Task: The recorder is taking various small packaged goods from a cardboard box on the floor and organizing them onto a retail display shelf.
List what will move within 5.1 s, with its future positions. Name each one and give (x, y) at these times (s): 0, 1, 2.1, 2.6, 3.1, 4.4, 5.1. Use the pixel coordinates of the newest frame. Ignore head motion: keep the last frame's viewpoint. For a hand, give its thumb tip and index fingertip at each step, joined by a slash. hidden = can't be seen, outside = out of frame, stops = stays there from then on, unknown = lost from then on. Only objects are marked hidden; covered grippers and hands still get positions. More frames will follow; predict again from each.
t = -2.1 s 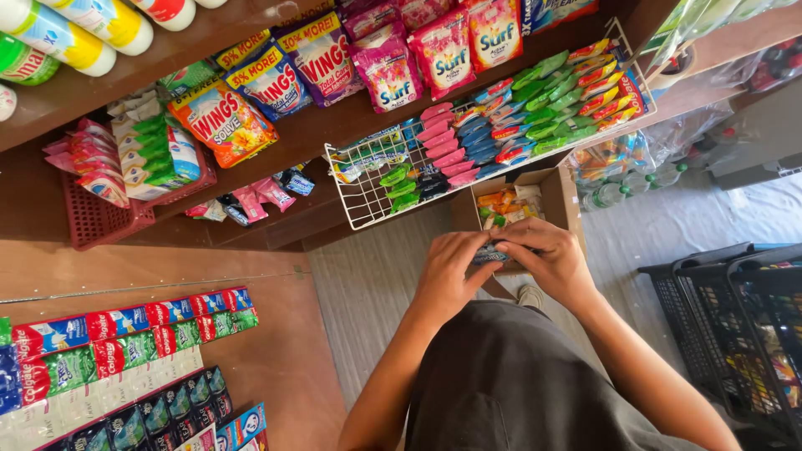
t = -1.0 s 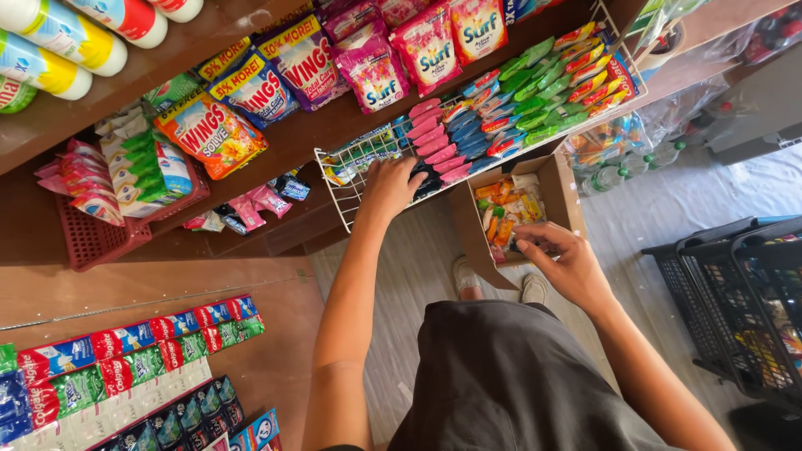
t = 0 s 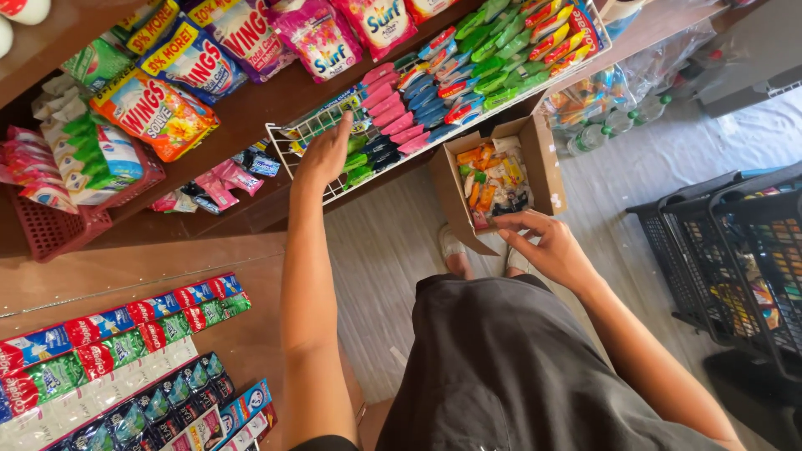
dark blue sachet: (520, 199) (520, 199) (509, 196) (554, 252) (416, 222) (376, 145) hidden
left hand: (347, 114)/(347, 136) (540, 197)/(540, 189) (521, 207)/(518, 202) (558, 273)/(555, 262) (424, 240)/(408, 220) (391, 151)/(379, 134) (534, 212)/(530, 208)
right hand: (502, 234)/(497, 221) (565, 212)/(564, 200) (538, 225)/(538, 214) (556, 252)/(549, 247) (493, 263)/(491, 227) (522, 231)/(521, 216) (544, 226)/(546, 212)

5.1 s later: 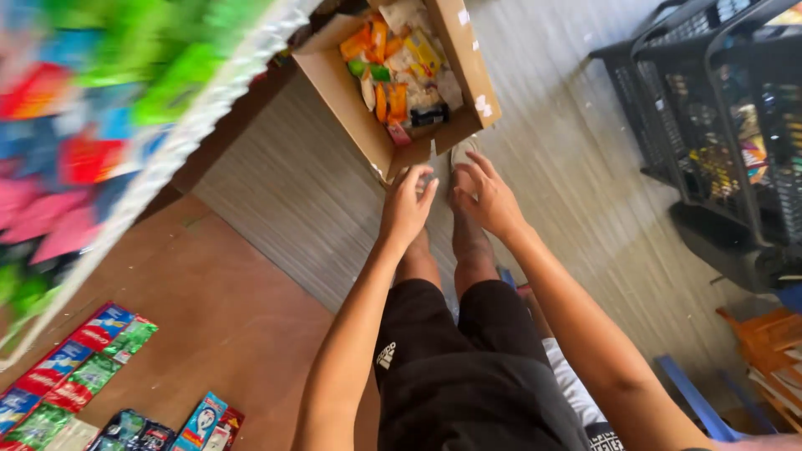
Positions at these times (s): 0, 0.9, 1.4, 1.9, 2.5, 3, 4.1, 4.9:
dark blue sachet: (429, 115) (428, 129) (416, 127) (430, 301) (345, 390) outside outside (40, 234)
left hand: (436, 180)/(430, 171) (432, 135)/(424, 119) (426, 137)/(417, 131) (437, 336)/(416, 310) outside/(294, 441) outside (4, 273)/outside outside/(55, 209)
right hand: (458, 195)/(460, 169) (451, 181)/(449, 146) (453, 186)/(454, 159) (449, 287)/(442, 281) (348, 395)/(344, 382) outside outside/(249, 432) outside/(242, 438)

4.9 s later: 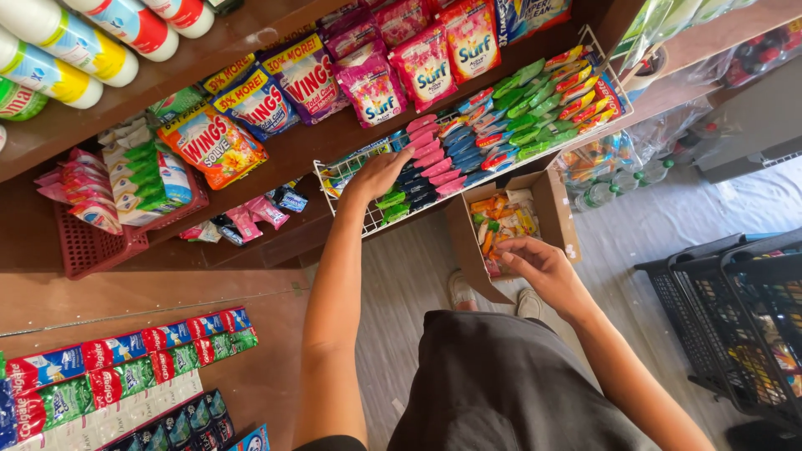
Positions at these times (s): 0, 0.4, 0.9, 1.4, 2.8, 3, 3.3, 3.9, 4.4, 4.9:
green sachet: (494, 225) (494, 225) (494, 225) (494, 225) hidden hidden (471, 221) (581, 267) (497, 283) (424, 243)
left hand: (411, 148)/(403, 166) (398, 149)/(392, 170) (427, 187)/(422, 190) (505, 239)/(493, 249) unknown
right hand: (507, 255)/(499, 249) (513, 255)/(504, 248) (522, 254)/(512, 250) (583, 251)/(570, 261) (511, 263)/(510, 246) (512, 264)/(511, 247) (512, 263)/(513, 247) (579, 252)/(558, 250) (523, 272)/(503, 266) (464, 230)/(448, 229)

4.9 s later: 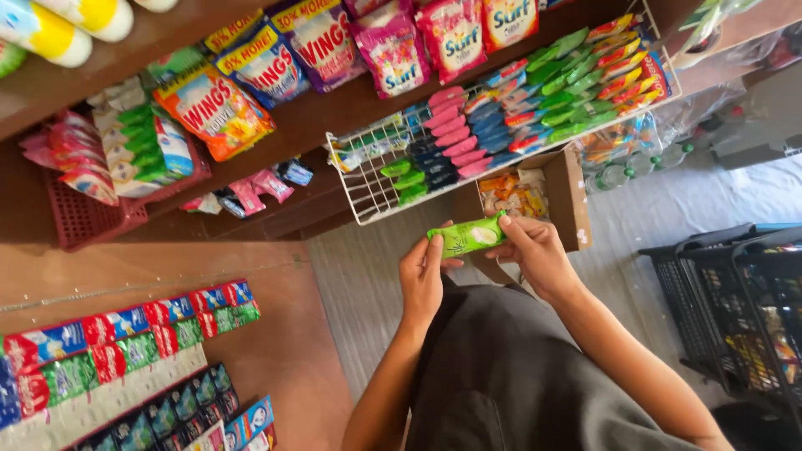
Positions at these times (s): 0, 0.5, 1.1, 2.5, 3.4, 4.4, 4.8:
green sachet: (469, 237) (440, 212) (379, 140) (398, 150) (403, 154) (398, 159) (398, 159)
left hand: (438, 239)/(453, 228) (407, 209)/(424, 203) (368, 146)/(369, 127) (393, 177)/(395, 134) (390, 178)/(397, 137) (466, 225)/(455, 221) (579, 289)/(539, 295)
right hand: (509, 222)/(488, 219) (470, 201)/(460, 201) (463, 206)/(454, 197) (464, 218)/(458, 209) (466, 220)/(458, 212) (517, 251)/(508, 253) (593, 281)/(590, 298)

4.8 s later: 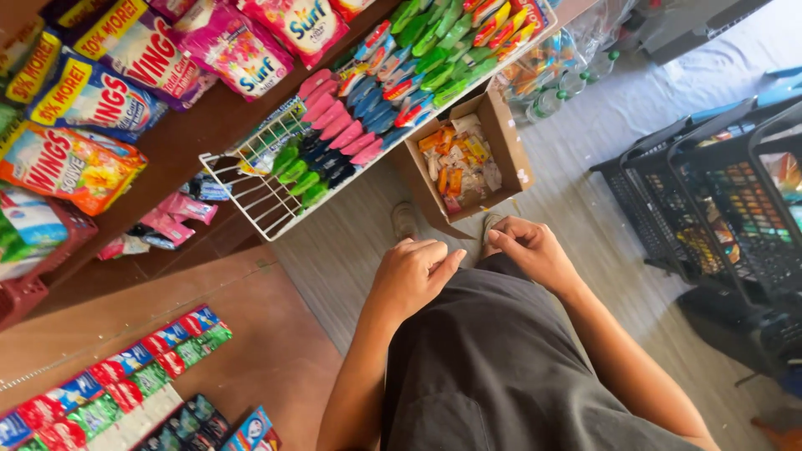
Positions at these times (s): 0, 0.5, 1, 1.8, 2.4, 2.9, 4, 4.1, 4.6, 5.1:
orange sachet: (455, 182) (455, 182) (455, 182) (437, 178) (488, 188) (462, 253) (298, 216) (297, 201) (323, 195) (317, 199)
left hand: (460, 253)/(427, 268) (524, 272)/(512, 270) (498, 202)/(493, 196) (458, 194)/(448, 176) (488, 197)/(488, 183) (465, 259)/(463, 245) (287, 236)/(278, 217) (284, 220)/(276, 203) (307, 203)/(308, 191) (306, 211)/(299, 191)
right hand: (490, 234)/(494, 251) (549, 234)/(564, 239) (503, 205)/(503, 188) (483, 213)/(484, 186) (503, 185)/(500, 178) (484, 240)/(481, 241) (379, 225)/(376, 220) (378, 223)/(375, 217) (371, 220)/(368, 215) (370, 223)/(368, 217)

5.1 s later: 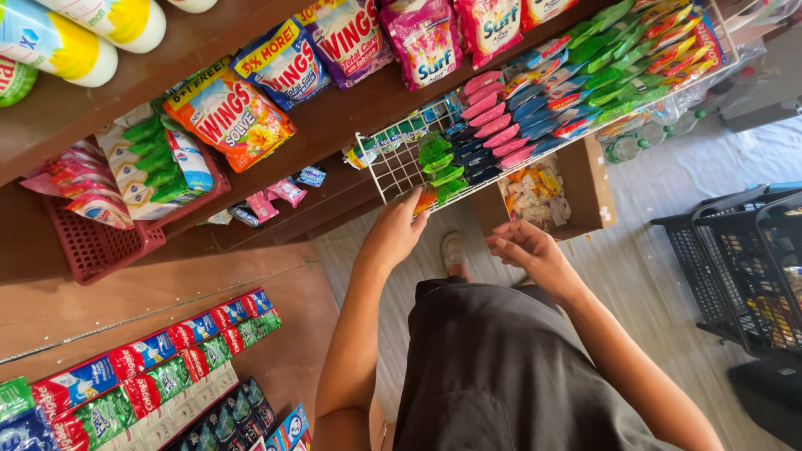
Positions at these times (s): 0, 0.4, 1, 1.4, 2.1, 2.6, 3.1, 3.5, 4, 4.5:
orange sachet: (510, 204) (510, 204) (510, 204) (510, 204) (510, 204) (489, 201) (504, 203) (589, 207) (592, 248) (465, 194)
left hand: (428, 211)/(421, 186) (400, 220)/(390, 188) (442, 241)/(429, 212) (588, 264)/(576, 234) (592, 230)/(585, 216) (502, 223)/(495, 207) (513, 215)/(506, 202) (585, 216)/(577, 211) (582, 262)/(569, 241) (454, 232)/(437, 217)
right hand: (503, 241)/(495, 233) (513, 246)/(504, 240) (532, 257)/(526, 250) (608, 267)/(599, 260) (599, 237)/(600, 219) (551, 240)/(554, 215) (554, 243)/(560, 217) (599, 218)/(591, 210) (614, 235)/(596, 235) (484, 191)/(473, 176)

